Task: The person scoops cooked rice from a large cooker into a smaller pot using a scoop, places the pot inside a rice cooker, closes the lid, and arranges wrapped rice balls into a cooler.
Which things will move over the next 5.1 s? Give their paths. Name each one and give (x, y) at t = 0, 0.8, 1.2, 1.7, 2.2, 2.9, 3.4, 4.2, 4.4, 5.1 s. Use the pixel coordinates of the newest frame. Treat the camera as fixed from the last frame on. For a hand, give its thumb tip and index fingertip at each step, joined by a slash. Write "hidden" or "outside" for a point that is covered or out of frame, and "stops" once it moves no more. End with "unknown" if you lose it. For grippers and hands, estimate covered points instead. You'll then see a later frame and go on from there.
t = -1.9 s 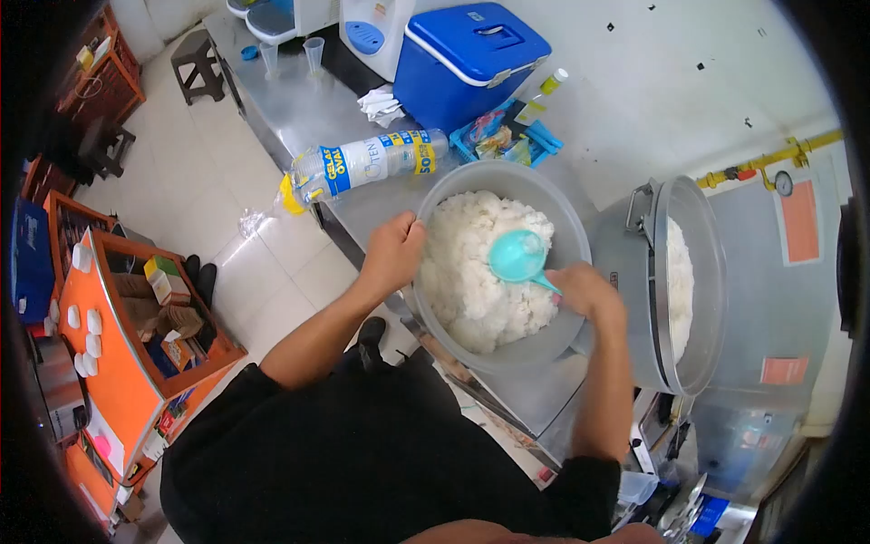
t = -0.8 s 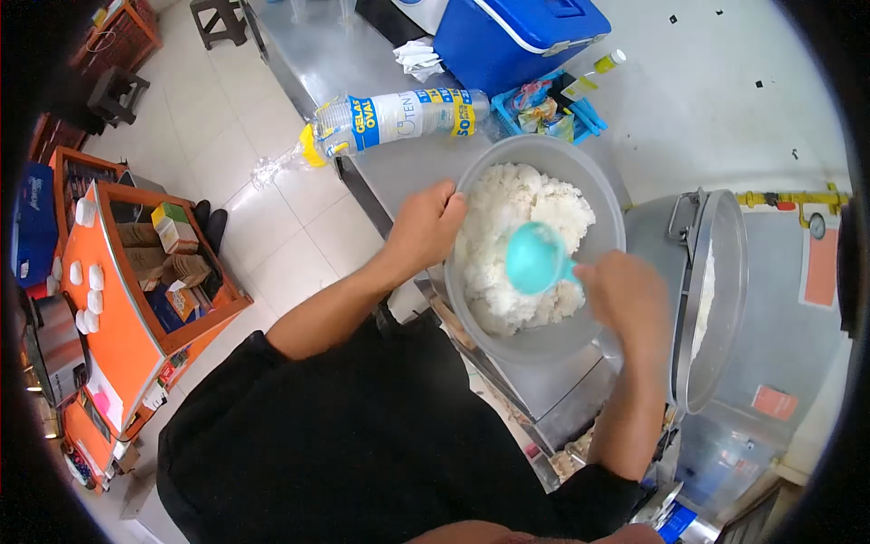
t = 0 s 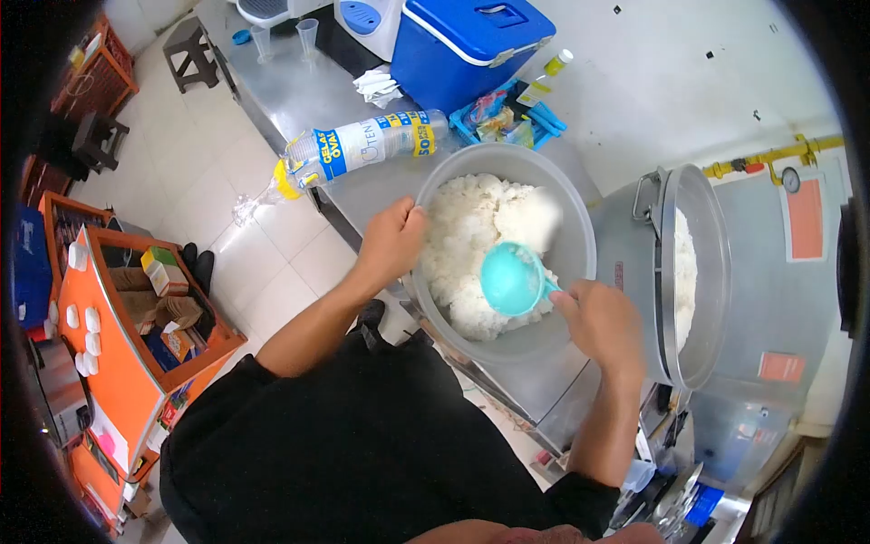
teal plastic scoop: (514, 279) (726, 278) (707, 273) (694, 263) (686, 251) (684, 248) (683, 249) (660, 221) (650, 227) (672, 271)
small gray rice pot: (503, 253) (487, 250) (473, 251) (463, 257) (468, 257) (500, 255) stops
left hand: (418, 209)/(414, 223) (415, 203)/(417, 215) (414, 201)/(407, 221) (409, 200)/(404, 221) (410, 201)/(404, 223) (650, 219)/(639, 225) (652, 190)/(642, 210) stops
right hand: (558, 299)/(577, 309) (740, 304)/(740, 313) (709, 291)/(707, 295) (700, 279)/(702, 280) (690, 265)/(695, 270) (696, 262)/(694, 263) (692, 266)/(691, 265) (664, 236)/(667, 242) (655, 242)/(656, 252) (689, 286)/(694, 299)

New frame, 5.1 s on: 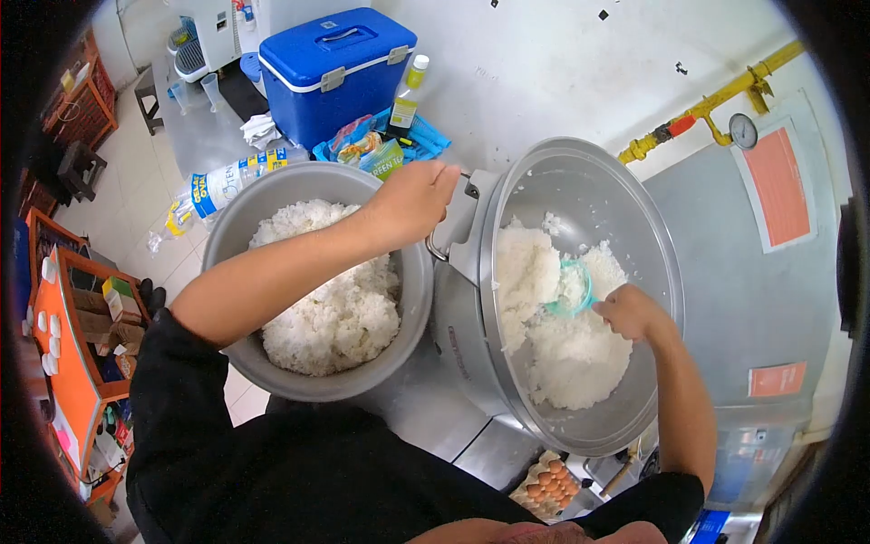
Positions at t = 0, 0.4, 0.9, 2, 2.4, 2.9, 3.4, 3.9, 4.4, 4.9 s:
teal plastic scoop: (571, 288) (536, 287) hidden (517, 282) (518, 284) (520, 288) (524, 294) (322, 262) (376, 308) (363, 329)
left hand: (458, 171)/(440, 202) (461, 167)/(442, 200) (459, 170)/(438, 195) (459, 173)/(435, 196) (456, 169)/(437, 198) (382, 173)/(362, 200) (152, 205)/(159, 215) (198, 283)/(201, 288) (215, 279)/(211, 288) (212, 282)/(208, 292)
right hand: (599, 306)/(613, 322) (551, 301)/(568, 314) (537, 289)/(541, 299) (530, 300)/(543, 309) (551, 320)/(557, 315) (624, 332)/(631, 322) (520, 274)/(508, 277) (334, 313)/(354, 300) (370, 362)/(380, 364) (369, 373)/(383, 380)

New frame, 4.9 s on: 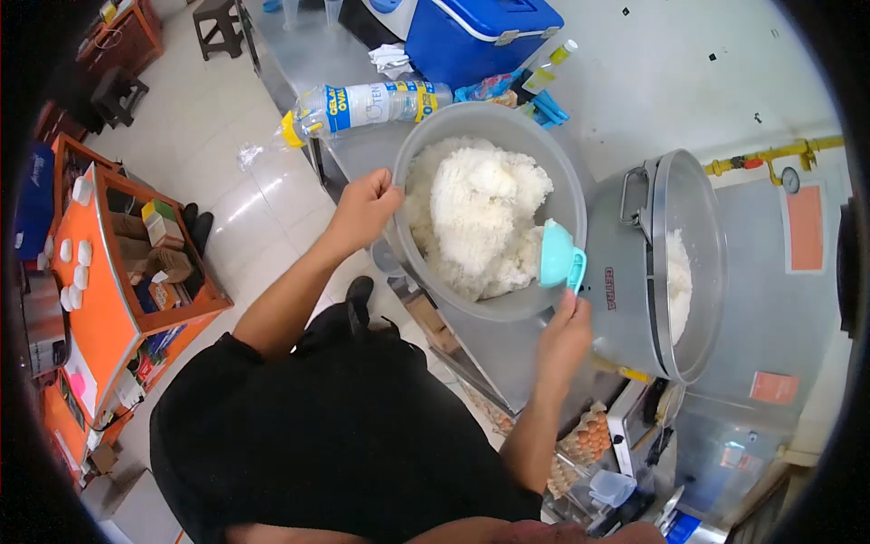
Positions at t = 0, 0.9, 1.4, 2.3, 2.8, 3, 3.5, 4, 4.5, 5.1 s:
teal plastic scoop: (560, 258) (568, 260) (531, 194) (475, 172) (486, 186) (537, 169) (713, 231) (677, 239) (633, 248) (631, 283)
small gray rice pot: (489, 211) (490, 208) (490, 210) (487, 208) (488, 209) (490, 209) (485, 214) (472, 214) (462, 215) (464, 216)
left hand: (397, 195)/(386, 206) (398, 193)/(389, 207) (402, 189)/(390, 203) (400, 192)/(381, 201) (401, 193)/(382, 204) (401, 194)/(385, 202) (397, 185)/(391, 185) (390, 178)/(393, 181) stops
right hand: (567, 294)/(565, 303) (575, 299)/(567, 308) (563, 237)/(571, 246) (512, 179)/(540, 185) (522, 198)/(548, 204) (583, 184)/(600, 201) (734, 261)/(734, 276) (693, 255)/(691, 257) (654, 255)/(659, 254) (647, 293)/(652, 294)

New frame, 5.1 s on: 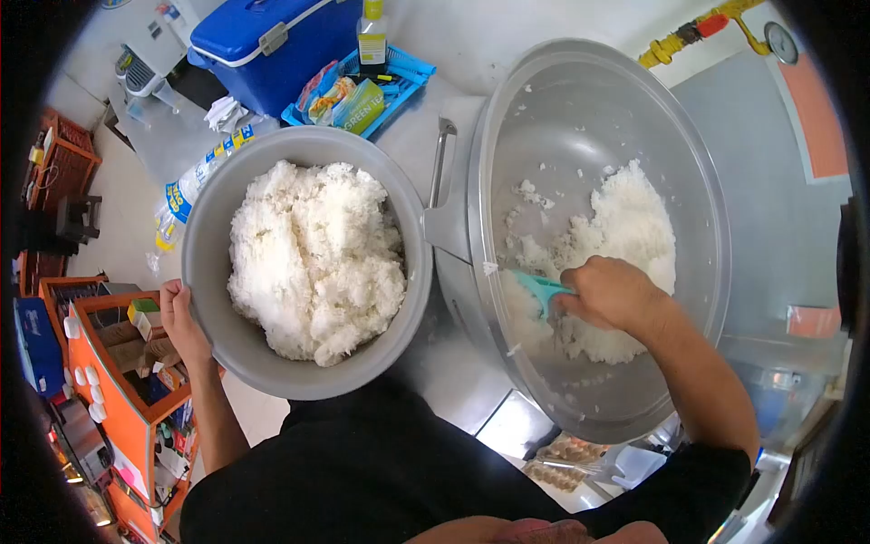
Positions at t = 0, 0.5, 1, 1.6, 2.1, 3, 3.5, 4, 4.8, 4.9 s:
teal plastic scoop: (538, 290) (594, 275) (519, 217) (360, 261) (642, 295) (619, 278) (547, 270) (506, 260) (343, 223) (301, 211)
small gray rice pot: (307, 262) (307, 262) (275, 276) (271, 275) (300, 265) (311, 264) (309, 263) (299, 264) (264, 284) (260, 284)
right hand: (566, 301)/(582, 296) (593, 294)/(602, 310) (571, 290)/(590, 300) (408, 351)/(441, 319) (687, 300)/(693, 299) (646, 293)/(659, 295) (564, 289)/(580, 292) (560, 269)/(575, 288) (404, 304)/(439, 325) (351, 267)/(396, 271)

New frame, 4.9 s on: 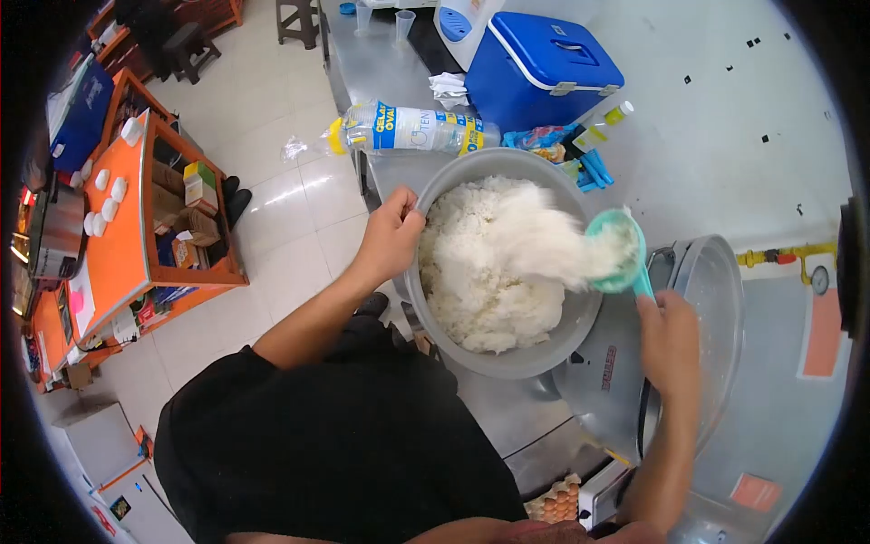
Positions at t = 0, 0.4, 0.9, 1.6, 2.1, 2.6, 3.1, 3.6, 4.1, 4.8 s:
teal plastic scoop: (618, 253) (602, 234) (556, 213) (535, 200) (553, 216) (730, 361) (695, 392) (681, 377) (654, 359) (652, 332)
right hand: (647, 301)/(652, 314) (615, 286)/(630, 279) (577, 239)/(580, 252) (575, 206)/(589, 213) (584, 225)/(594, 233) (740, 393)/(741, 402) (697, 413)/(694, 417) (691, 397)/(693, 400) (665, 376)/(670, 380) (661, 353)/(667, 354)

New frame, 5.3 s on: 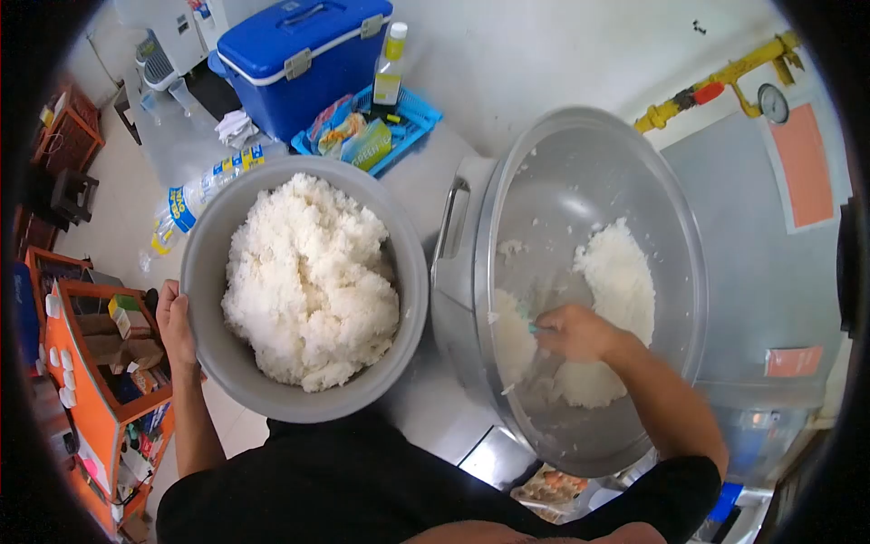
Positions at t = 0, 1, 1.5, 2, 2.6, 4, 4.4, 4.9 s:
teal plastic scoop: (530, 324) (297, 274) (269, 267) (299, 275) (325, 297) (232, 297) (305, 281) (238, 222)
small gray rice pot: (303, 288) (268, 303) (234, 309) (238, 300) (245, 302) (250, 300) stops
right hand: (538, 342)/(545, 341) (318, 340)/(365, 347) (293, 332)/(304, 299) (323, 347)/(341, 309) (349, 348)/(382, 336) (255, 313)/(286, 321) (325, 306)/(367, 323) (259, 232)/(304, 235)

